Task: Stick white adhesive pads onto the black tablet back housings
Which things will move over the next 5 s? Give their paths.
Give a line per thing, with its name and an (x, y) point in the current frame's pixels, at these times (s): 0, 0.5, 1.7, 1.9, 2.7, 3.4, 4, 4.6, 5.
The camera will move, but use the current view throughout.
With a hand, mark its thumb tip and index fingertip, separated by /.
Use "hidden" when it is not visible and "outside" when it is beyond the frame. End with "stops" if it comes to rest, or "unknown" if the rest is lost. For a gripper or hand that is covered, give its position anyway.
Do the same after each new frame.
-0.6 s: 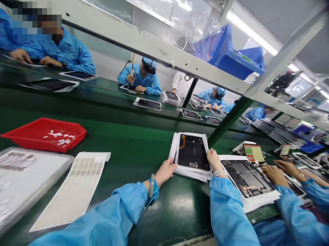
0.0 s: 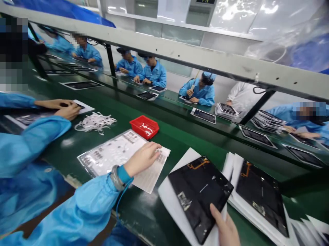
black tablet back housing on white sheet: (200, 195) (185, 199) (177, 196) (177, 196) (177, 196) (177, 196) (186, 200) stops
white sheet of adhesive pads: (153, 169) (159, 172) (155, 183) (154, 189) (153, 190) (152, 188) (154, 176) stops
left hand: (162, 155)/(164, 151) (159, 162)/(161, 159) (153, 162)/(155, 150) (159, 163)/(161, 159) (159, 163)/(159, 160) (158, 163)/(159, 156) (159, 215)/(165, 214) (158, 216)/(165, 214) (160, 220)/(165, 218)
right hand: (213, 206)/(210, 201) (193, 184)/(194, 190) (163, 160)/(161, 158) (163, 162)/(160, 161) (162, 162)/(162, 165) (166, 165)/(165, 169) (172, 203)/(171, 211) stops

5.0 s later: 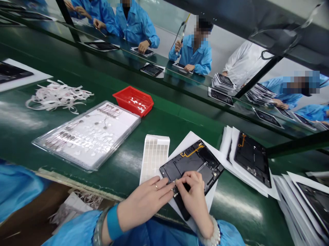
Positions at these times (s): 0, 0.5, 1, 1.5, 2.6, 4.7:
black tablet back housing on white sheet: (192, 176) (191, 176) (194, 175) (195, 175) (198, 176) (163, 174)
left hand: (169, 197)/(173, 193) (171, 195)/(174, 193) (175, 199)/(175, 191) (175, 198)/(175, 188) (174, 195)/(174, 188) (100, 118)/(102, 122)
right hand: (178, 180)/(177, 187) (193, 168)/(190, 169) (189, 169)/(188, 171) (189, 169)/(188, 172) (189, 169)/(188, 173) (162, 159)/(168, 165)

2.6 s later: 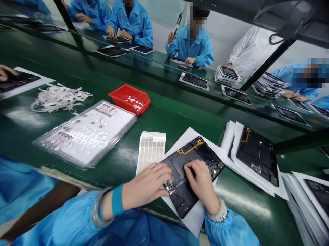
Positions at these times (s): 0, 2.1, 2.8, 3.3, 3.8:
black tablet back housing on white sheet: (190, 174) (143, 172) stops
left hand: (169, 193)/(169, 186) (93, 117)/(96, 121) (71, 150)/(86, 149) (72, 145)/(84, 145) (136, 173)/(140, 176)
right hand: (186, 167)/(185, 170) (154, 156)/(161, 163) (76, 160)/(91, 156) (93, 151)/(93, 153) (140, 170)/(144, 172)

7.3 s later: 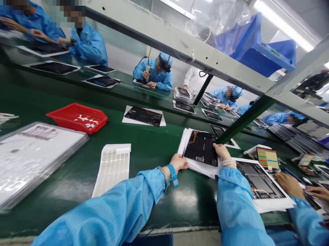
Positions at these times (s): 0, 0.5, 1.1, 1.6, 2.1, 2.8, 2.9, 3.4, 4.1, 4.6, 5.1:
black tablet back housing on white sheet: (202, 148) (157, 186) (144, 184) (144, 184) (150, 179) (141, 179) (140, 179) (140, 178) (142, 179) stops
white sheet of adhesive pads: (113, 168) (113, 168) (113, 180) (112, 183) (111, 166) stops
left hand: (189, 154)/(188, 156) (116, 199)/(124, 190) (109, 160)/(110, 147) (104, 161)/(111, 152) (123, 216)/(134, 207) (122, 203)/(120, 205) (124, 202)/(121, 208) (120, 200)/(119, 210) (114, 207)/(121, 202) (114, 209)/(121, 202) (117, 215)/(125, 205)
right hand: (211, 141)/(212, 142) (174, 180)/(177, 177) (118, 151)/(117, 150) (115, 154)/(115, 157) (147, 190)/(148, 197) (130, 189)/(135, 198) (127, 190)/(133, 199) (126, 196)/(128, 201) (130, 187)/(130, 194) (130, 188)/(131, 194) (131, 183)/(132, 186)

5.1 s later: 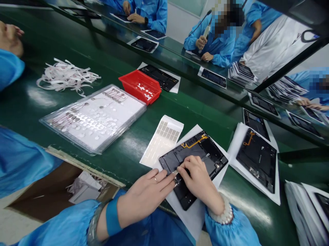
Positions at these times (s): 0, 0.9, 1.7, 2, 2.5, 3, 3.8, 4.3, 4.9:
black tablet back housing on white sheet: (193, 167) (197, 168) (198, 169) (197, 169) (198, 170) (198, 175) (197, 167) stops
left hand: (167, 190)/(174, 184) (172, 182)/(175, 180) (172, 182)/(172, 176) (173, 188)/(173, 181) (174, 187)/(174, 181) (166, 192)/(164, 181) (113, 102)/(107, 102) (89, 95)/(93, 105) (81, 112)/(95, 108)
right hand: (180, 166)/(181, 169) (187, 161)/(186, 160) stops

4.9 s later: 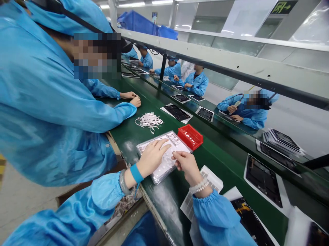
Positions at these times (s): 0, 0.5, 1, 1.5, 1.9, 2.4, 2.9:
black tablet back housing on white sheet: (247, 222) (247, 222) (247, 222) (247, 222) (247, 222) outside (237, 243)
left hand: (164, 150)/(170, 149) (172, 156)/(173, 158) (181, 163)/(182, 161) (175, 158)/(181, 150) (224, 221)/(219, 229) outside outside
right hand: (171, 152)/(173, 156) (175, 160)/(170, 162) (186, 165)/(181, 166) (189, 169)/(186, 174) (222, 220)/(219, 223) outside outside

